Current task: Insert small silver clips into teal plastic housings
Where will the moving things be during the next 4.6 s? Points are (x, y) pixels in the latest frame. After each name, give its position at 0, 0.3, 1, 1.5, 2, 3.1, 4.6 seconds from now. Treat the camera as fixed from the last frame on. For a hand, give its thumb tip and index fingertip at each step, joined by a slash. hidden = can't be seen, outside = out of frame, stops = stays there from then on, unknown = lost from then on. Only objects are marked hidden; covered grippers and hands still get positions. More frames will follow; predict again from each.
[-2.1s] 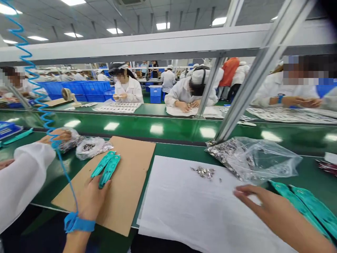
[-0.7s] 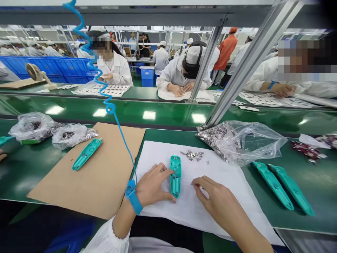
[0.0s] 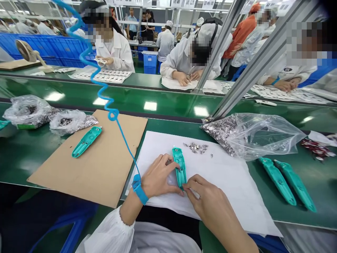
small wooden stick: hidden hidden hidden (190, 173) (182, 168) (179, 168) hidden
right hand: (187, 187)/(184, 192) (188, 187)/(187, 194) (188, 187)/(184, 192) (210, 148)/(211, 165) (198, 144)/(202, 163) (192, 145)/(198, 163) (178, 145)/(185, 163)

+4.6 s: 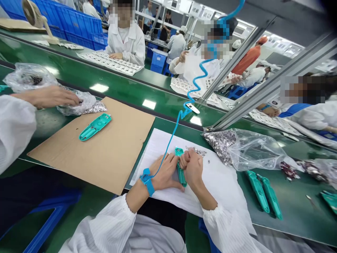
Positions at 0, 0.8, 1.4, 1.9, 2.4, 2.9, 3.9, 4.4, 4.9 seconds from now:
teal plastic housing: (181, 167) (183, 166) (182, 167) (182, 164) (183, 161) (209, 178) hidden hidden hidden
teal plastic housing: (96, 126) (96, 126) (96, 126) (96, 126) (96, 126) (96, 126) (96, 126) (92, 128) (132, 142)
left hand: (188, 191)/(179, 166) (185, 190)/(183, 168) (187, 190)/(182, 168) (184, 185)/(181, 169) (186, 181)/(181, 169) (190, 182)/(192, 156) (151, 146)/(154, 141) (91, 134)/(86, 130) (133, 149)/(121, 134)
right hand: (189, 145)/(192, 162) (205, 165)/(206, 185) (209, 167)/(207, 187) (199, 168)/(196, 187) (187, 166)/(192, 165) (210, 187)/(213, 182) unknown

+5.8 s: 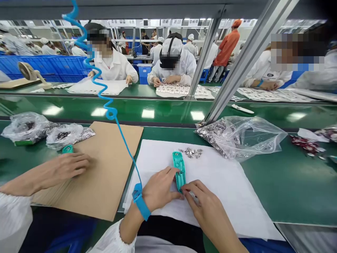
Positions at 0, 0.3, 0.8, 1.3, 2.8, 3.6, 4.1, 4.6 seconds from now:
left hand: (183, 196)/(182, 175) (183, 196)/(180, 174) (186, 201)/(182, 176) (188, 204)/(180, 176) (189, 205)/(181, 175) (190, 204)/(182, 176) (189, 205)/(182, 176) (190, 202)/(182, 173)
right hand: (186, 191)/(181, 194) (186, 191)/(182, 194) (214, 158)/(210, 179) (189, 146)/(193, 163) (189, 150)/(184, 159) (195, 147)/(186, 147) (190, 148)/(183, 149) (176, 150)/(172, 157)

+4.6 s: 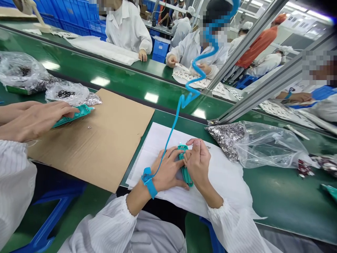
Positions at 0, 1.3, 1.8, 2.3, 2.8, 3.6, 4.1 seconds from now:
small wooden stick: hidden (213, 182) (208, 184) (203, 186) (205, 192) hidden hidden
left hand: (192, 191)/(189, 164) (186, 180)/(187, 167) (191, 180)/(190, 170) (192, 180)/(189, 171) (193, 182)/(189, 171) (190, 181)/(188, 172) (189, 177)/(189, 165)
right hand: (196, 141)/(188, 147) (248, 159)/(236, 159) (235, 168)/(222, 167) (230, 168)/(219, 168) (236, 175)/(225, 175) (217, 174)/(207, 174) (191, 177)/(195, 173)

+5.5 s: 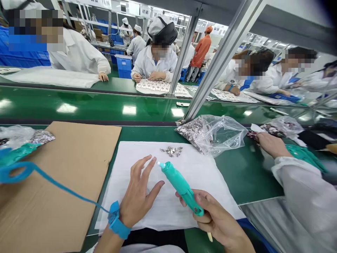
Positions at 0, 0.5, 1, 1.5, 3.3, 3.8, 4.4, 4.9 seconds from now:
teal plastic housing: (182, 188) (191, 190) (235, 160) (235, 152) hidden hidden (236, 161) (236, 161)
teal plastic housing: (19, 154) (19, 154) (19, 154) (19, 154) (19, 154) (19, 154) (19, 154) (46, 168)
small wooden stick: (210, 236) outside hidden hidden hidden hidden hidden hidden
handful of small silver clips: hidden hidden hidden hidden hidden hidden (180, 152) (171, 153)
left hand: (159, 180)/(156, 158) (159, 180)/(161, 166) (154, 176)/(156, 168) (149, 172)/(152, 166) unknown
right hand: (195, 193)/(184, 199) (204, 195)/(188, 198) (239, 168)/(242, 167) (241, 155)/(243, 154) unknown

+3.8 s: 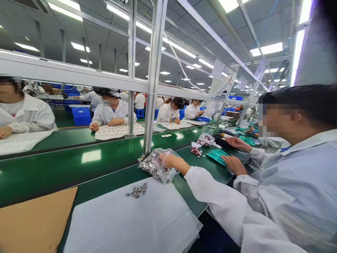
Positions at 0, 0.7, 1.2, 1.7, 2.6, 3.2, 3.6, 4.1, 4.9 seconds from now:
teal plastic housing: outside outside outside outside (119, 231) (122, 236) (124, 238) (122, 237) (123, 240)
handful of small silver clips: hidden (137, 190) (136, 195) (136, 197) (136, 197) (136, 197) (136, 197) (136, 197) hidden
right hand: (158, 165)/(159, 160) (144, 188)/(148, 191) (141, 187)/(142, 191) (148, 178)/(144, 179) (144, 192)/(144, 195) (142, 197)/(143, 201) outside outside (122, 196)/(120, 208)

